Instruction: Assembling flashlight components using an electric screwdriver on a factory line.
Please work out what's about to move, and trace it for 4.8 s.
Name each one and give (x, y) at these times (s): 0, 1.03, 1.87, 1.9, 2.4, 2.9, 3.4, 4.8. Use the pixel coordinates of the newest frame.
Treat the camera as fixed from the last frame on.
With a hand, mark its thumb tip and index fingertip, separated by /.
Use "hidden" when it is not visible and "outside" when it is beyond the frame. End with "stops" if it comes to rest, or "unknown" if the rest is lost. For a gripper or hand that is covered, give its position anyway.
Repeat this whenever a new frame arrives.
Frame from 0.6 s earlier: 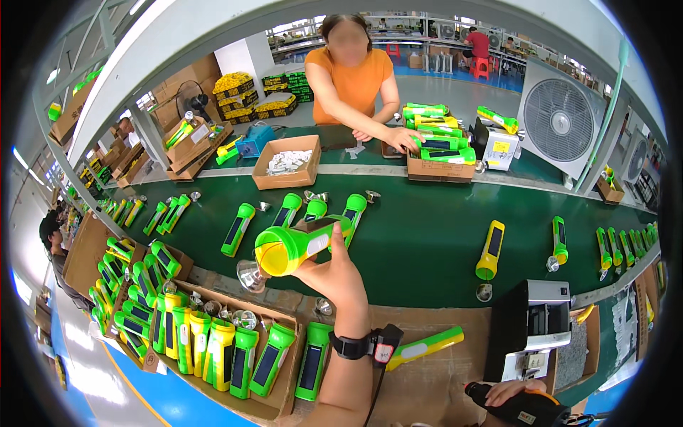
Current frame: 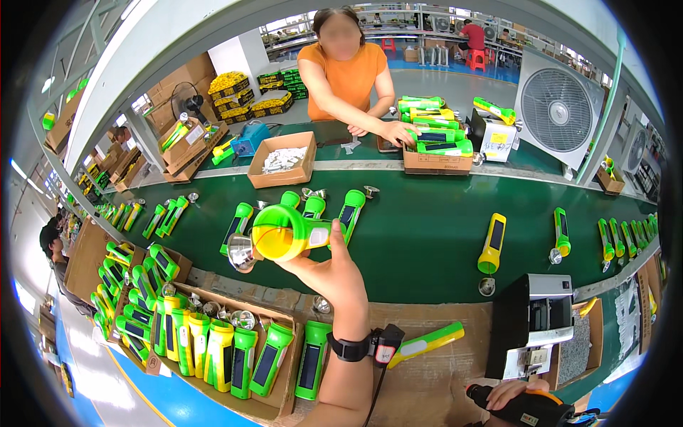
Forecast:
green and yellow flashlight: (297, 233) (310, 215) (388, 219) (402, 220) (471, 242) (478, 246) stops
yellow flashlight: (493, 243) (493, 243) (493, 243) (493, 243) (493, 243) (496, 234) (546, 246) (521, 242)
black and orange electric screwdriver: (523, 408) (525, 410) (525, 414) (527, 416) (535, 421) (532, 418) (541, 417) (543, 404)
left hand: (332, 226)/(278, 229) (342, 225)/(290, 217) (380, 223)/(368, 206) (390, 224)/(381, 207) (457, 240)/(457, 233) (501, 252)/(490, 238) (523, 284)/(526, 247) (458, 289)/(450, 267)
right hand: outside/(538, 381) outside/(531, 384) outside/(524, 390) (520, 424)/(526, 391) (523, 423)/(536, 395) (524, 421)/(532, 395) (540, 426)/(541, 389) outside/(542, 366)

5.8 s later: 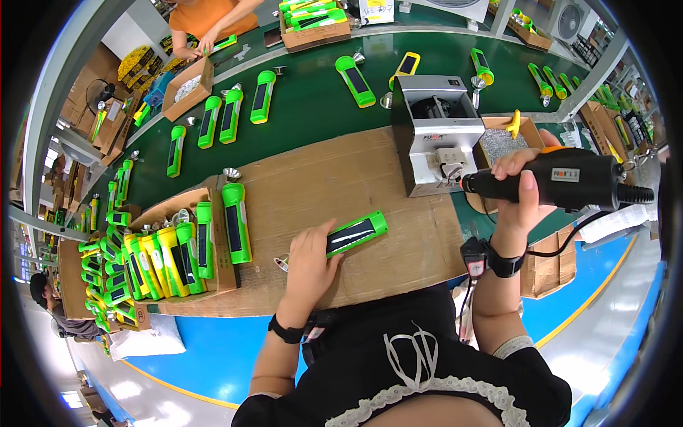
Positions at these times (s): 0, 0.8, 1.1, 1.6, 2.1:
black and orange electric screwdriver: (550, 179) (525, 143) (517, 208) (471, 251) (456, 246)
left hand: (339, 253)/(331, 222) (351, 255)/(344, 229) (388, 243)/(378, 218) (395, 243)/(386, 218) (393, 247)/(388, 219)
right hand: (525, 174)/(544, 127) (482, 144)/(497, 105) (485, 212)/(510, 159) (434, 255)/(468, 211) (408, 246)/(428, 213)

